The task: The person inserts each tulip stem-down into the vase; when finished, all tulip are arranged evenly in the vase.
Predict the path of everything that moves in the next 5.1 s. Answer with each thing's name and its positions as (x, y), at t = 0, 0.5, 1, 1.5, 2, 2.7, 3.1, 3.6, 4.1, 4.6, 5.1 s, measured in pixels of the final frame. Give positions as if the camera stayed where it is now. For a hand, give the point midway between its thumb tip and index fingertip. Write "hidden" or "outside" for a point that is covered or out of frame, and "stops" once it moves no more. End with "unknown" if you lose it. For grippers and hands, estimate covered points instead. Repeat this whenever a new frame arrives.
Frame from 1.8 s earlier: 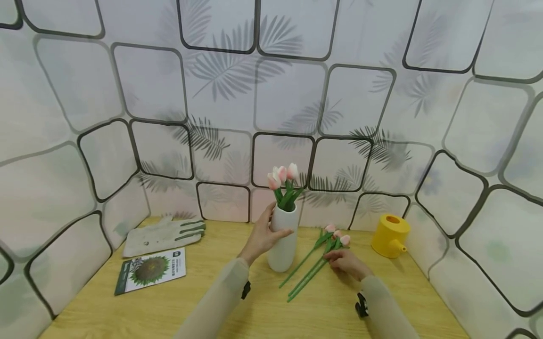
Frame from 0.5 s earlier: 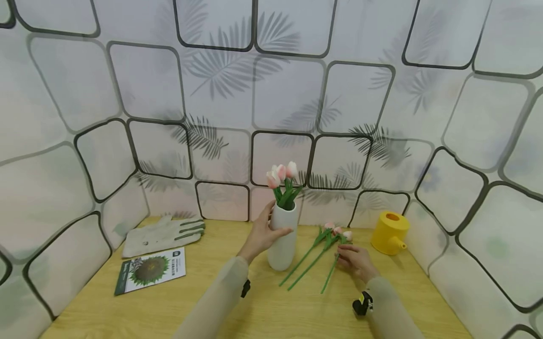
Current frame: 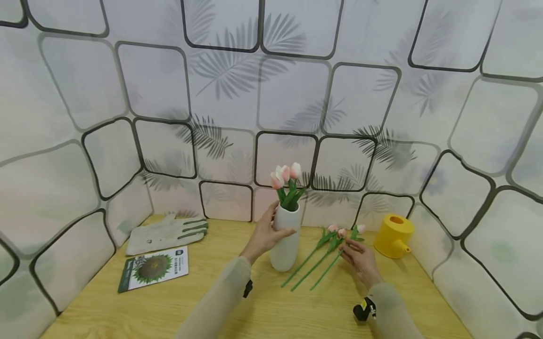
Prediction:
pale pink tulip: (340, 253) (341, 246) (342, 233) (350, 222) (354, 207) (359, 190) (358, 176) (348, 166) (332, 167) (316, 174) (309, 177)
right hand: (345, 242) (347, 237) (344, 229) (353, 215) (358, 200) (363, 184) (357, 172) (344, 164) (324, 170) (307, 183) (299, 190)

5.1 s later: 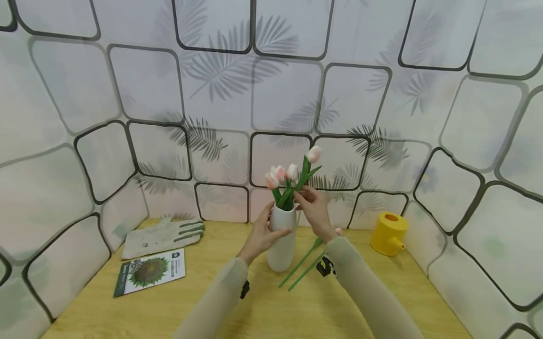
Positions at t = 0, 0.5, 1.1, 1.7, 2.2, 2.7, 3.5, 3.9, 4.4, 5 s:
right hand: (294, 190) (294, 191) (291, 193) (291, 196) (295, 197) (304, 212) (318, 238) (320, 246) (323, 253) (326, 254)

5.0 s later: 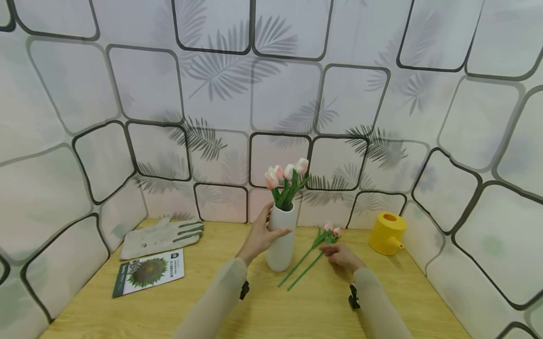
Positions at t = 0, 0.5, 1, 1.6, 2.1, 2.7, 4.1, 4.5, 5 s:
pink tulip: (316, 261) (318, 261) (325, 260) (328, 244) (337, 229) (345, 211) (348, 177) (337, 171) (319, 175)
right hand: (325, 254) (323, 253) (326, 250) (331, 239) (338, 226) (346, 208) (344, 174) (327, 173) (308, 182)

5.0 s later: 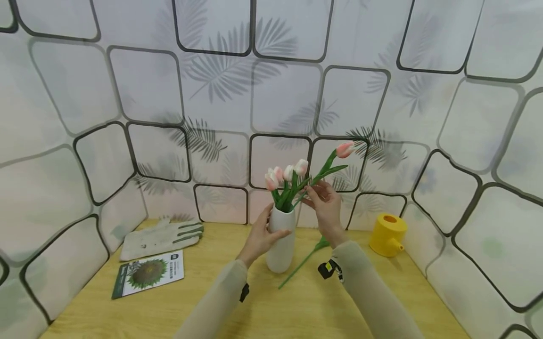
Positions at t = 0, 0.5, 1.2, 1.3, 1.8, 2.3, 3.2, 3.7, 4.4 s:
pink tulip: (319, 177) (306, 181) (300, 182) (297, 185) (292, 189) (285, 191) (281, 194) stops
right hand: (308, 184) (294, 193) (291, 194) (291, 195) (288, 196) (285, 198) (283, 202) (301, 210) (312, 240)

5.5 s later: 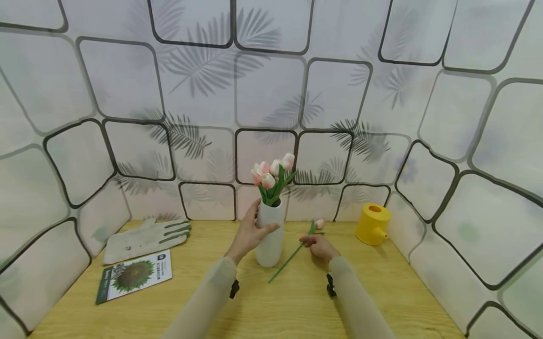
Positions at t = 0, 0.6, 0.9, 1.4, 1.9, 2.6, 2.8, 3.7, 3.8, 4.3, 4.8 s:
pale pink tulip: (300, 248) (303, 250) (307, 254) (311, 252) (314, 238) (322, 215) (326, 208) (336, 184) (337, 180) (330, 164) (311, 166)
right hand: (307, 246) (308, 247) (305, 246) (314, 241) (318, 230) (325, 207) (328, 201) (338, 178) (337, 175) (324, 163) (303, 167)

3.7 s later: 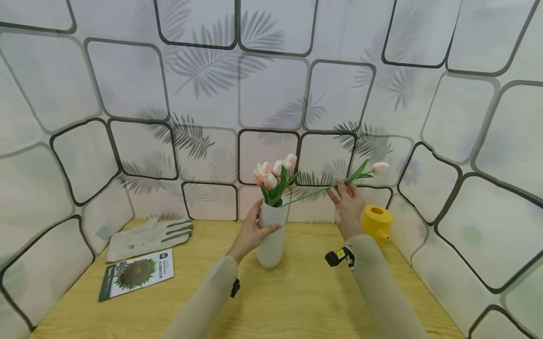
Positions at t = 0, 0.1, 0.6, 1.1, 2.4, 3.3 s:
pale pink tulip: (339, 185) (339, 181) (331, 165) (313, 167) (292, 179) (284, 189)
right hand: (340, 179) (340, 176) (326, 164) (306, 168) (286, 188) (280, 200)

